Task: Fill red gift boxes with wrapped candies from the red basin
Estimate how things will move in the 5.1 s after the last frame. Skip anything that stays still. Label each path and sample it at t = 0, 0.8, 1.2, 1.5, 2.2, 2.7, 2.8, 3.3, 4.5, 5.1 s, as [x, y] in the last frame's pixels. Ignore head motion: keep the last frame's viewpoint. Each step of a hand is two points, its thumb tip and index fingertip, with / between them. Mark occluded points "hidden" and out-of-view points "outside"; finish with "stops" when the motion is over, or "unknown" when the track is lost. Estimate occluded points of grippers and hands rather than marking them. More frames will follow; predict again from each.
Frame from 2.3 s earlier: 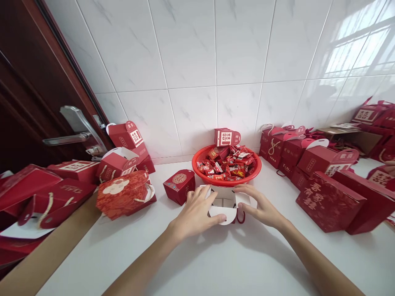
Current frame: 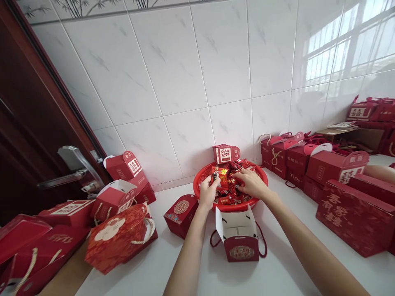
bunch of red, yellow and dark wrapped candies: [218, 175] [217, 177] [216, 175] [213, 176] [214, 176] [217, 178] [217, 178] [217, 179] [211, 180] [215, 181]
bunch of red and white wrapped candies: hidden hidden hidden [235, 177] [239, 172] [240, 182] [241, 184] [238, 193] [237, 184] [237, 193]
left hand: [222, 177]/[221, 178] [220, 177]/[220, 178] [217, 176]/[217, 178] [213, 175]/[212, 179] [214, 176]/[206, 165] [218, 179]/[219, 173] [218, 179]/[220, 173] [219, 179]/[220, 174] [221, 180]/[226, 187] [219, 186]/[223, 189]
right hand: [241, 186]/[233, 178] [233, 193]/[231, 192] [238, 189]/[230, 185] [245, 180]/[236, 176] [238, 169]/[235, 169] [242, 181]/[236, 182] [245, 187]/[240, 189] [242, 199]/[238, 199] [235, 176]/[239, 182] [234, 189]/[239, 194]

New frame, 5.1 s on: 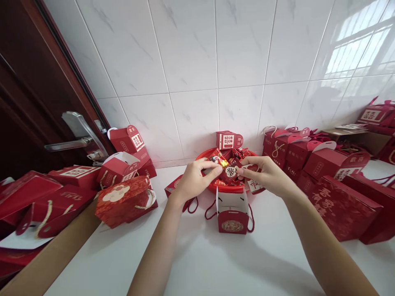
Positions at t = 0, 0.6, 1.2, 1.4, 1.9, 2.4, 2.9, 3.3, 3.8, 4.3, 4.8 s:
small red gift box with cord handles: [233, 214] [233, 214] [233, 214] [233, 214] [233, 214] [233, 214] [233, 214] [232, 220] [232, 221] [235, 224] [235, 220]
bunch of red, yellow and dark wrapped candies: [218, 161] [220, 173] [212, 158] [212, 159] [219, 163] [229, 174] [229, 192] [230, 211] [230, 211] hidden hidden
bunch of red and white wrapped candies: [238, 175] [240, 176] [235, 190] [231, 204] hidden hidden hidden hidden hidden hidden hidden
left hand: [221, 167]/[224, 171] [233, 174]/[231, 179] [218, 167]/[219, 168] [213, 167]/[218, 165] [220, 169]/[215, 143] [233, 184]/[229, 161] [218, 204]/[212, 202] [209, 210]/[226, 201] [211, 215]/[221, 204] [237, 231]/[239, 206] [230, 215]/[226, 204]
right hand: [235, 171]/[239, 176] [242, 154]/[238, 162] [234, 176]/[234, 178] [232, 185]/[229, 187] [234, 194]/[234, 201] [232, 168]/[232, 169] [231, 183]/[236, 183] [235, 195]/[227, 196] [243, 212]/[230, 202] [243, 219]/[232, 200] [245, 206]/[243, 197]

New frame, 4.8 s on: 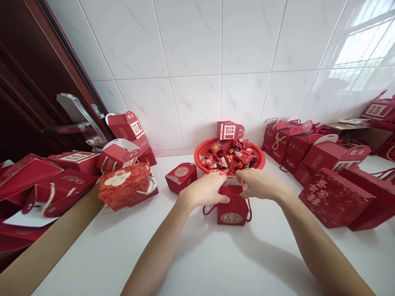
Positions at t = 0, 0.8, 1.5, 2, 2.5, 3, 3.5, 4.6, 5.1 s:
small red gift box with cord handles: [232, 206] [231, 207] [231, 207] [231, 206] [239, 213] [276, 191] [276, 170] [265, 151] [265, 149]
left hand: [228, 202]/[224, 191] [229, 201]/[227, 192] [230, 200]/[228, 189] [231, 195]/[232, 182] [247, 198]/[248, 162] [235, 185]/[239, 164] [232, 184]/[237, 171] [218, 182]/[225, 172] [213, 180]/[220, 172]
right hand: [243, 194]/[241, 186] [241, 203]/[251, 199] [244, 208]/[248, 196] [243, 176]/[242, 173] [232, 185]/[244, 189] [279, 158]/[286, 163] [282, 149]/[282, 151] [254, 163]/[257, 158] [253, 165]/[257, 162]

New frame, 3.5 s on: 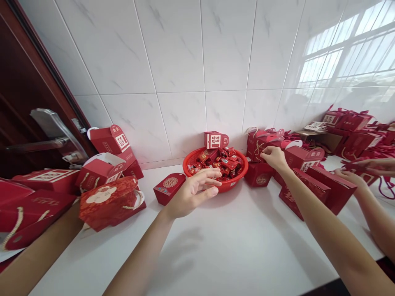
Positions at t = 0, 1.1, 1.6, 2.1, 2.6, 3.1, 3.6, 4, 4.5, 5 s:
small red gift box with cord handles: [259, 173] [249, 157] stops
small red gift box with cord handles: [169, 188] [169, 188] [169, 188] [169, 188] [173, 192] [178, 206] [206, 201] [212, 209] [216, 220] [216, 221]
left hand: [219, 189]/[223, 177] [206, 188]/[212, 178] [202, 186]/[207, 179] [164, 169]/[167, 160] [180, 184]/[170, 167] [172, 212]/[179, 168] [201, 217]/[208, 174] [208, 203]/[216, 198] [204, 224]/[215, 193] [201, 229]/[210, 199]
right hand: [261, 155]/[261, 156] [240, 169]/[243, 164] [240, 171]/[243, 168] [246, 164]/[243, 165] [229, 151]/[227, 150] [206, 176]/[209, 181] [211, 177]/[223, 183] [211, 190]/[217, 189] [216, 205]/[217, 208] [230, 226]/[227, 204]

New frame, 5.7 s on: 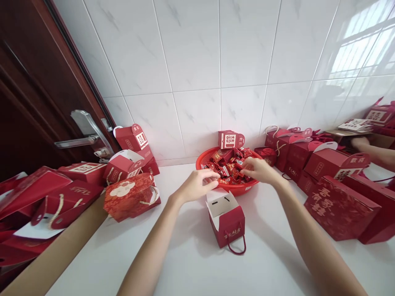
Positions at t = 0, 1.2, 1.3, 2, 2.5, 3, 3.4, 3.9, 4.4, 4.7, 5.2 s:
bunch of red and orange wrapped candies: hidden [220, 164] [220, 163] [218, 164] [220, 165] [222, 161] [229, 161] [242, 159] [245, 158] [246, 157] [243, 158]
left hand: [219, 183]/[222, 179] [226, 169]/[226, 162] [224, 167]/[225, 159] [224, 169]/[221, 151] [226, 170]/[226, 162] [223, 157]/[229, 156] [232, 163]/[235, 160] [224, 166]/[225, 163] [224, 175]/[226, 168] [235, 178]/[234, 169] [227, 154]/[228, 157]
right hand: [240, 172]/[241, 172] [234, 167]/[235, 161] [234, 166]/[235, 161] [234, 165]/[233, 162] [221, 169]/[227, 165] [227, 162]/[233, 162] [229, 160]/[231, 161] [240, 154]/[241, 156] [244, 152]/[247, 153] [246, 152]/[250, 153] [241, 155]/[244, 153]

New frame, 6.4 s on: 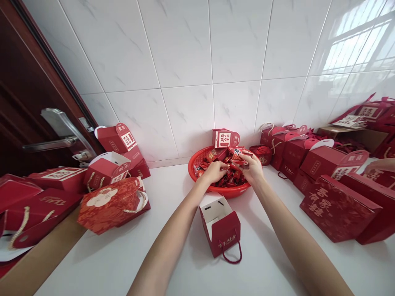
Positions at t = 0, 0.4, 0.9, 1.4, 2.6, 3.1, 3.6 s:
left hand: [225, 171]/[230, 170] [218, 176]/[224, 172] [223, 181]/[226, 182] [219, 183]/[222, 184] [223, 177]/[222, 177] [221, 164]/[223, 171] [223, 186]/[228, 181]

